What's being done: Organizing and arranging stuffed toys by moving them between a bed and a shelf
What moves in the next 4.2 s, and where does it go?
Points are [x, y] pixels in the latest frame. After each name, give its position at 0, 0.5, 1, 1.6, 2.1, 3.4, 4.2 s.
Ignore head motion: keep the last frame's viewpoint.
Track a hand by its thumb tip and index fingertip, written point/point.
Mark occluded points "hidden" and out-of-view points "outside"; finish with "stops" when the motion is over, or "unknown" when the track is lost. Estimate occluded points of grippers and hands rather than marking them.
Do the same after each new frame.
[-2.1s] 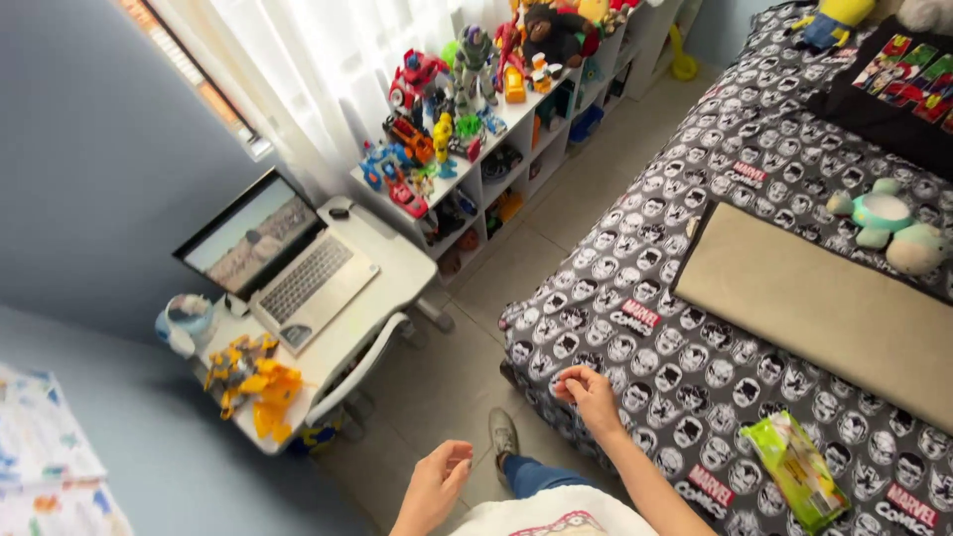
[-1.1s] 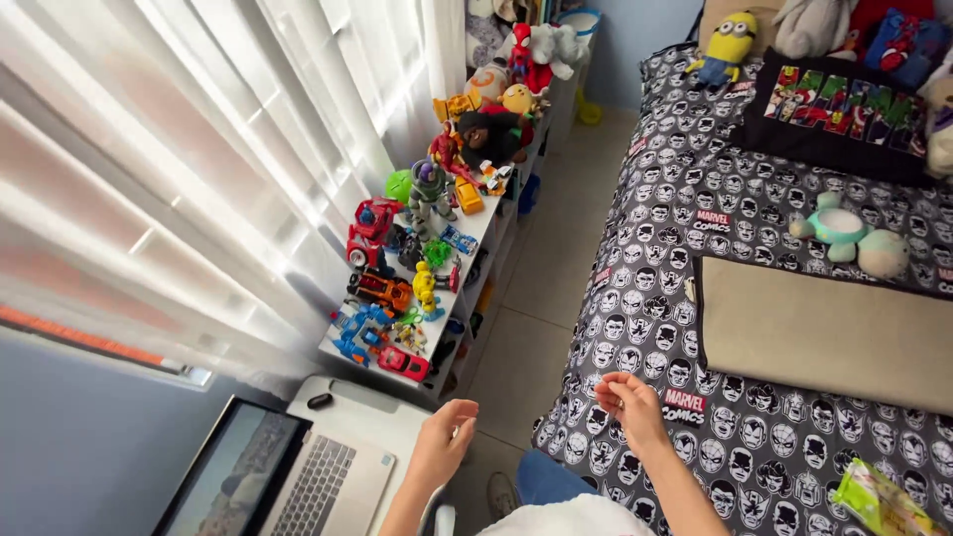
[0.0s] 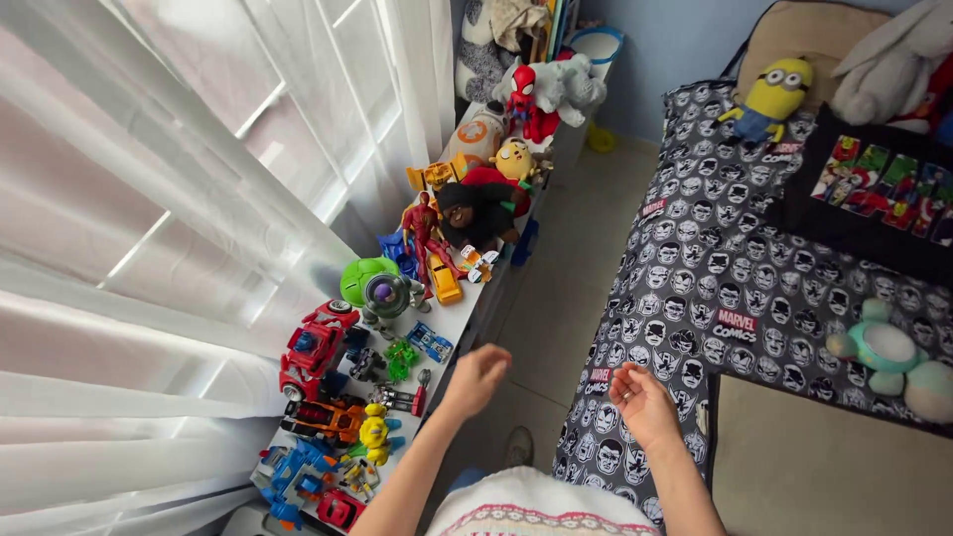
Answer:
black gorilla plush: [476, 214] [476, 214] [476, 214] [483, 206] [493, 200] [668, 101] [693, 118]
left hand: [502, 365]/[511, 362] [472, 240]/[481, 242] [455, 222]/[453, 230] [462, 214]/[464, 224] [480, 216]/[478, 220] [646, 124]/[640, 118] [627, 120]/[625, 133]
right hand: [629, 375]/[626, 366] [650, 329]/[646, 324] [654, 227]/[652, 223] [639, 197]/[634, 193] [629, 187]/[623, 185] [655, 122]/[650, 120] [699, 128]/[696, 135]

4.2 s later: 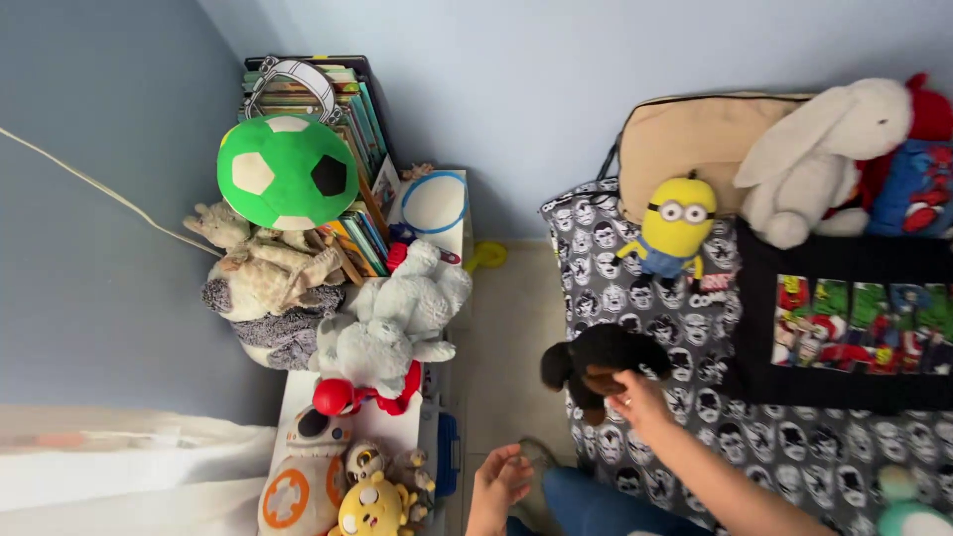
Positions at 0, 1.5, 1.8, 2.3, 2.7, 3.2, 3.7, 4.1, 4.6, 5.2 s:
black gorilla plush: [602, 365] [662, 323] [684, 297] stops
pale blue teddy bear: [398, 316] [398, 316] [398, 316] [398, 316] [398, 316] [398, 316] [398, 316] [398, 316] [400, 312] [435, 312]
left hand: [513, 450]/[518, 450] [598, 417]/[600, 412] [617, 424]/[618, 419] [615, 444]/[616, 440] [621, 457]/[622, 451] [619, 467]/[621, 459] [549, 475]/[550, 466] [469, 427]/[460, 412] [415, 392]/[402, 382] [442, 398]/[420, 387]
right hand: [615, 374]/[614, 379] [698, 334]/[685, 331] [710, 297]/[700, 296] [690, 309]/[698, 303] [683, 334]/[676, 309] [672, 341]/[679, 322] [585, 375]/[582, 347] [473, 362]/[470, 319] [421, 318]/[405, 295] [461, 311]/[464, 298]

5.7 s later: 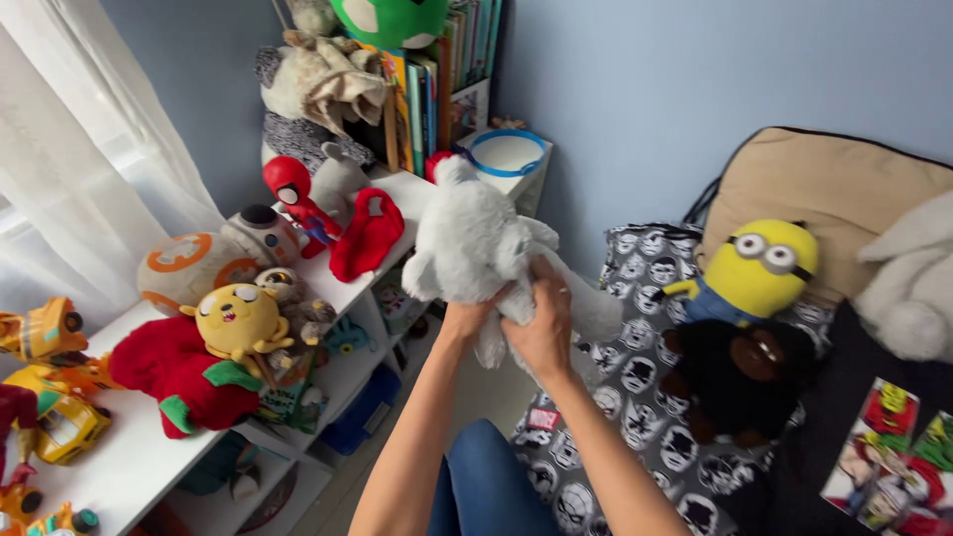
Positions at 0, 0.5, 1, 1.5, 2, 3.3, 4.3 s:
pale blue teddy bear: [494, 264] [542, 319] [552, 363] [599, 399] [667, 444] [928, 242] [819, 271]
yellow minion plush: [752, 274] [752, 274] [752, 274] [752, 274] [752, 274] [747, 268] [720, 253]
left hand: [519, 279]/[478, 252] [543, 319]/[518, 295] [556, 352]/[528, 319] [640, 403]/[622, 355] [661, 436]/[659, 386] [747, 315]/[701, 270] [712, 298]/[676, 253]
right hand: [507, 306]/[522, 274] [541, 406]/[539, 357] [632, 359]/[615, 338] [637, 468]/[669, 391] [656, 477]/[712, 424] [870, 281]/outside [786, 287]/[828, 302]

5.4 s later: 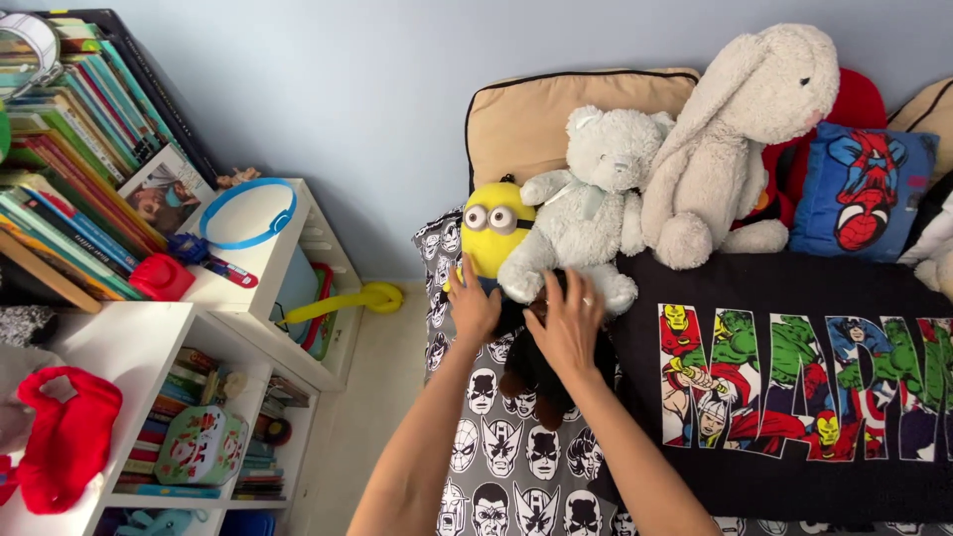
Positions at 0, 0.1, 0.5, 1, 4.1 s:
yellow minion plush: [493, 234] [494, 236] [496, 244] [482, 255] [482, 255]
green plush soccer ball: [4, 131] [4, 131] [4, 131] [4, 131] [219, 191]
left hand: [498, 293]/[466, 256] [501, 301]/[483, 266] [505, 313]/[505, 284] [505, 399]/[496, 366] outside
right hand: [529, 315]/[546, 277] [539, 334]/[556, 294] [560, 348]/[573, 316] [543, 431]/[575, 391] [204, 259]/[218, 248]

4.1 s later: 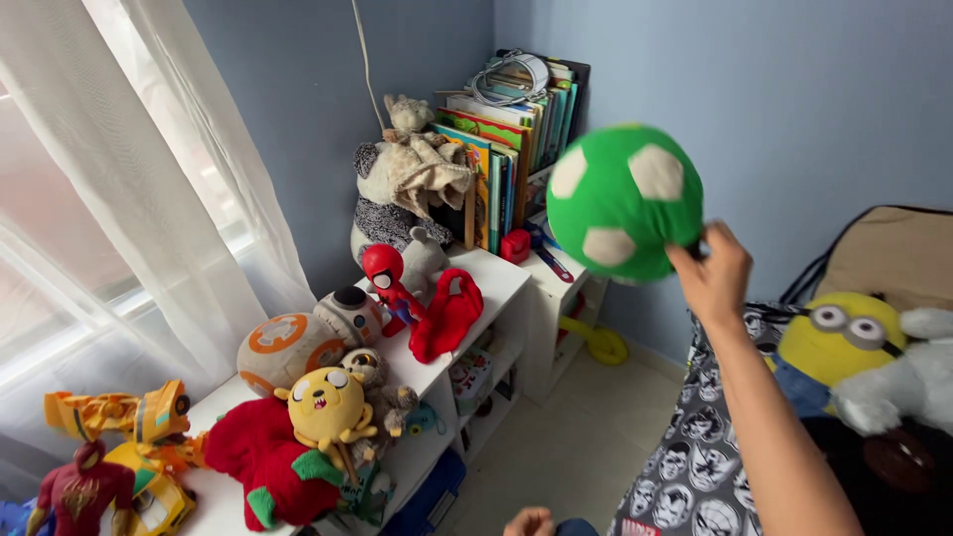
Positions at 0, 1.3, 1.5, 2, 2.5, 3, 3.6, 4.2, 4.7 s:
green plush soccer ball: [624, 203] outside outside outside outside hidden hidden outside hidden
left hand: [556, 518]/[556, 510] [645, 479]/[654, 467] [693, 497]/[698, 461] outside outside outside outside outside outside
right hand: [673, 245]/[690, 241] outside/[822, 529] outside outside outside unknown

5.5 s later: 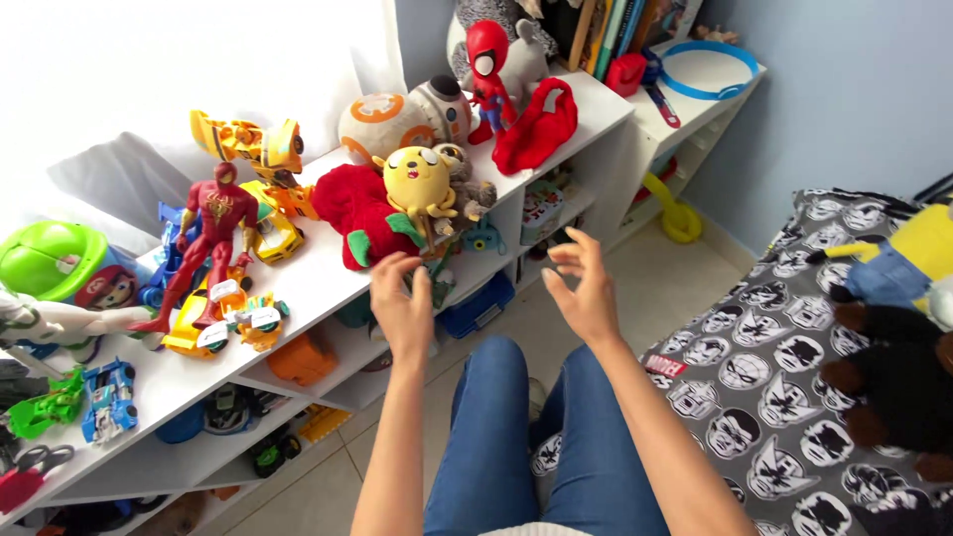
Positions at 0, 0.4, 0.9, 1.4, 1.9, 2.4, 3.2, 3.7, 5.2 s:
yellow cartoon dog plush: [417, 180] [417, 180] [416, 183] [440, 212] [551, 256] [633, 304] [693, 383] [701, 424] [672, 401]
red apple plush with green leaves: [365, 213] [368, 215] [374, 220] [393, 246] [486, 274] [561, 296] [624, 373] [631, 405] [625, 378]
big-eyed brown sloth plush: [463, 183] [463, 183] [451, 174] [476, 193] [594, 245] [687, 300] [757, 398] outside outside
left hand: [421, 270]/[419, 260] [381, 188]/[328, 204] [394, 199]/[364, 217] [420, 228]/[395, 241] [522, 273]/[474, 268] [644, 334]/[609, 270] [725, 432]/[693, 382] [722, 462]/[700, 415] [696, 435]/[673, 387]
right hand: [546, 271]/[568, 231] [438, 186]/[488, 149] [421, 188]/[470, 170] [444, 225]/[500, 186] [555, 280]/[631, 227] [655, 335]/[724, 288] [755, 409]/[769, 394] outside outside

